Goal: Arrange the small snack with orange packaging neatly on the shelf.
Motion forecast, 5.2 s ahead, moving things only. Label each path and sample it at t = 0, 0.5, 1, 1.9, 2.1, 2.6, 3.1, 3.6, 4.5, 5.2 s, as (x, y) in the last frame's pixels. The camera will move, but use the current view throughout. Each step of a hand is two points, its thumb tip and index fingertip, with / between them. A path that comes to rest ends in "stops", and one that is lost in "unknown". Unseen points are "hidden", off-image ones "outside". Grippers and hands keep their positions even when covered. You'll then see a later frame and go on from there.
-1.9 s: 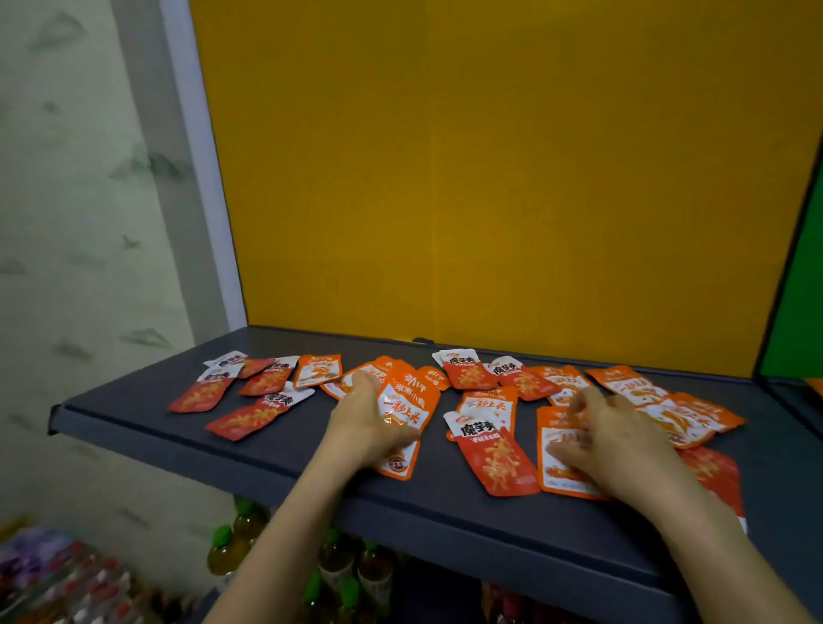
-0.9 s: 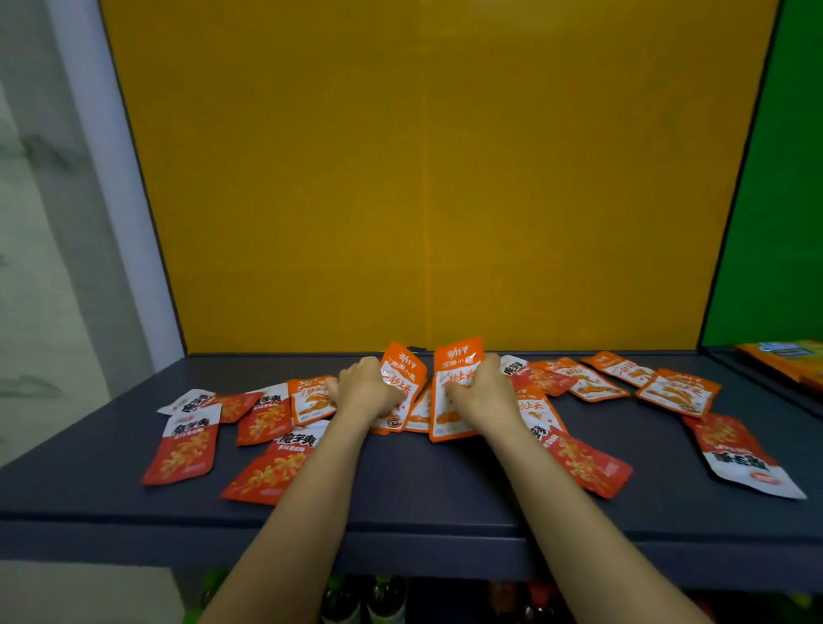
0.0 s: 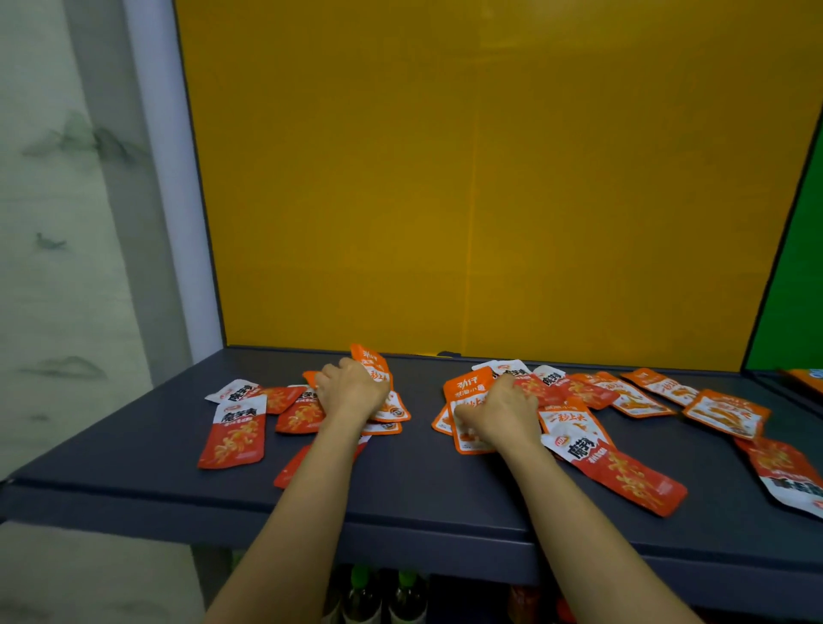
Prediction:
small orange snack packet: (471, 410) (468, 408) (460, 398) outside outside hidden hidden hidden outside outside
small orange snack packet: (445, 419) (441, 417) (437, 410) outside outside hidden hidden hidden outside outside
small orange snack packet: (379, 382) (388, 383) (390, 377) (779, 389) outside outside outside outside outside outside
small orange snack packet: (383, 422) (386, 422) (389, 415) outside outside outside outside outside outside outside
small orange snack packet: (315, 381) (343, 368) (369, 356) (731, 348) outside outside outside outside outside outside
left hand: (385, 376)/(341, 365) (395, 381)/(357, 368) (398, 381)/(371, 371) outside/(777, 359) outside outside unknown
right hand: (457, 405)/(501, 380) (454, 408)/(492, 384) (451, 401)/(475, 384) outside outside unknown

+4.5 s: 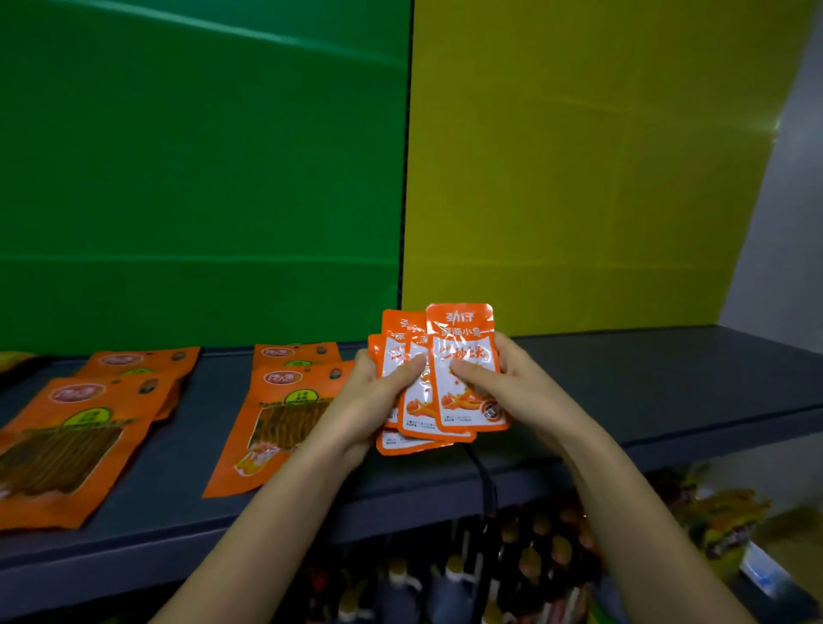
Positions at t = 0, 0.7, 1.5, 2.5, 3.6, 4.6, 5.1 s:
small orange snack packet: (465, 367) (421, 354) stops
small orange snack packet: (422, 386) (355, 313) (402, 324) (434, 386) stops
small orange snack packet: (397, 360) (320, 301) (368, 309) (374, 331) (463, 411) (471, 432) (471, 432)
small orange snack packet: (409, 441) (341, 354) (388, 369) (360, 364) (364, 349) (461, 350) (528, 332)
small orange snack packet: (377, 350) (297, 302) (343, 315) hidden (384, 358) (441, 357) (468, 356)
left hand: (426, 356)/(408, 352) (349, 302)/(343, 315) (392, 312)/(385, 321) (358, 320)/(343, 332) (352, 325)/(345, 333) (449, 327)/(429, 331) (473, 353)/(479, 352)
right hand: (449, 359)/(451, 338) (422, 343)/(432, 352) (397, 314)/(406, 313) (430, 372)/(450, 375) (461, 394)/(463, 414) (470, 327)/(483, 355) (523, 327)/(535, 334)

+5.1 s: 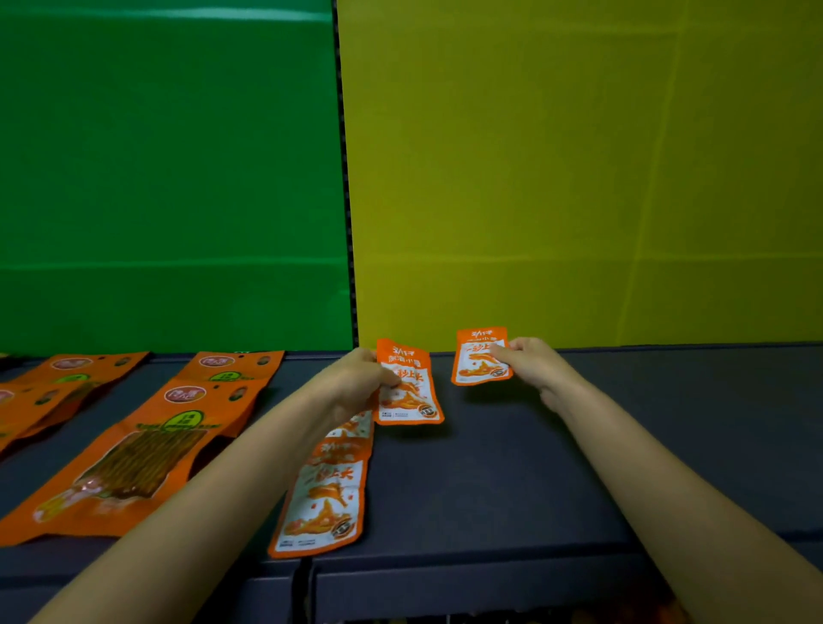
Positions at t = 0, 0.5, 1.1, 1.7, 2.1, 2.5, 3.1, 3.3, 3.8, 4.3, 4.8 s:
small orange snack packet: (482, 356) (462, 341) (448, 365) (453, 366) hidden hidden hidden hidden hidden hidden hidden
small orange snack packet: (408, 382) (447, 411) (449, 409) (443, 409) (443, 409) hidden hidden hidden hidden hidden hidden
left hand: (398, 382)/(404, 381) (445, 395)/(424, 394) (444, 390)/(429, 390) (413, 373)/(409, 374) (201, 419)/(193, 415) outside unknown
right hand: (490, 346)/(497, 359) (469, 334)/(472, 346) (450, 359)/(457, 367) (471, 340)/(475, 346) (380, 355)/(366, 356) outside unknown

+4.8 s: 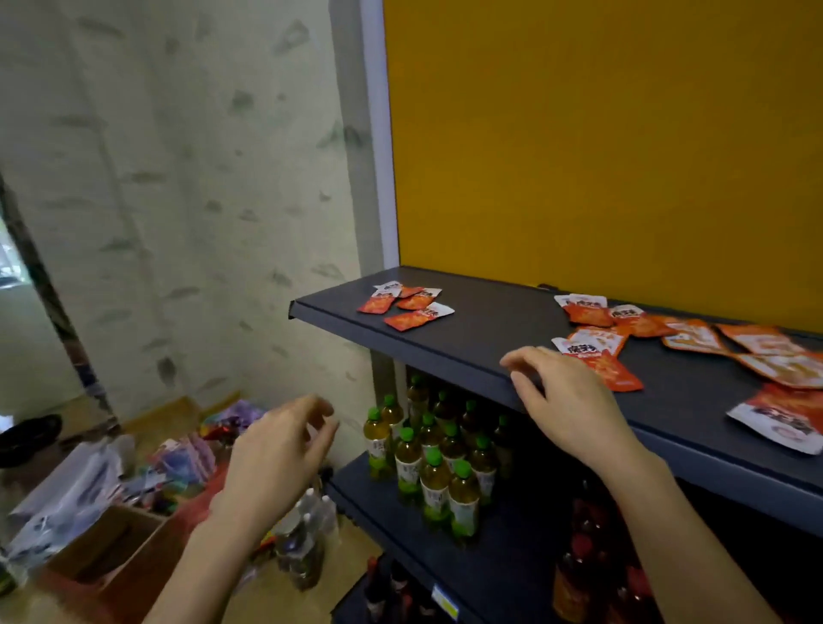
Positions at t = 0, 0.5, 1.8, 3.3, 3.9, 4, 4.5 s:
small orange snack packet: (599, 338) (599, 338) (591, 318) (750, 340) (761, 331) (762, 329) (727, 242)
small orange snack packet: (694, 336) hidden (697, 327) outside outside outside outside
small orange snack packet: (761, 340) (761, 340) (761, 340) (820, 354) (817, 379) (815, 379) outside
small orange snack packet: (787, 368) (787, 368) (787, 368) (775, 333) hidden hidden hidden
left hand: (341, 416)/(337, 411) (504, 323)/(502, 321) (610, 322)/(602, 315) (749, 335)/(737, 327) (764, 344)/(779, 338) (760, 337)/(773, 334) (749, 246)/(750, 236)
right hand: (512, 367)/(496, 356) (655, 318)/(642, 311) (708, 311)/(736, 319) outside outside outside outside

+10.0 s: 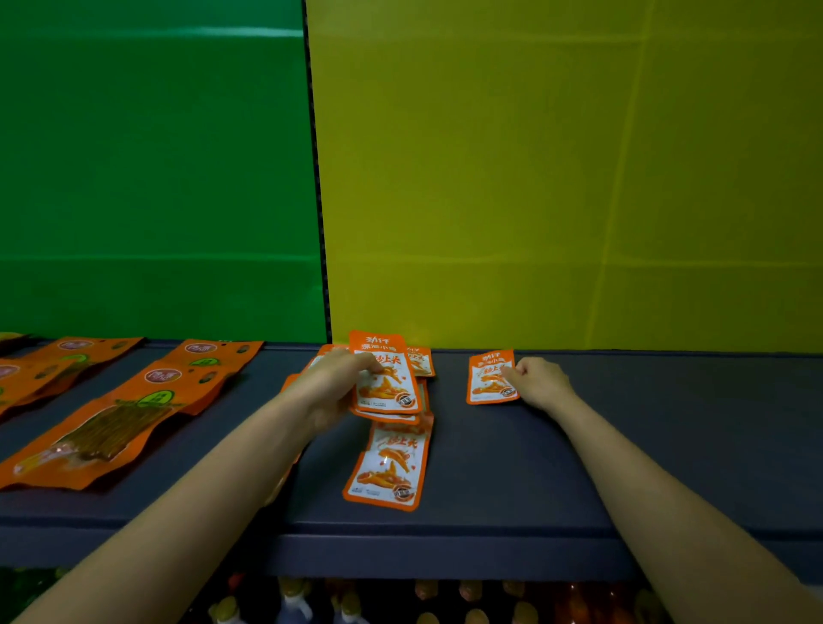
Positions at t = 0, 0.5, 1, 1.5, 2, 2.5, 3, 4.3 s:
small orange snack packet: (385, 373) (421, 378) (526, 429) (528, 372) (502, 401) (505, 401) (505, 401) hidden
small orange snack packet: (391, 416) (418, 428) (507, 491) (522, 462) (531, 468) (522, 462) (522, 462) hidden
left hand: (384, 369)/(384, 364) (422, 373)/(419, 369) (520, 432)/(508, 416) (526, 438)/(491, 407) (529, 428)/(501, 427) (486, 408)/(455, 409) outside unknown
right hand: (504, 362)/(521, 383) (507, 357)/(525, 360) (520, 398)/(534, 407) (533, 350)/(547, 357) (511, 376)/(525, 370) (529, 356)/(521, 351) (176, 502)/(162, 479) outside

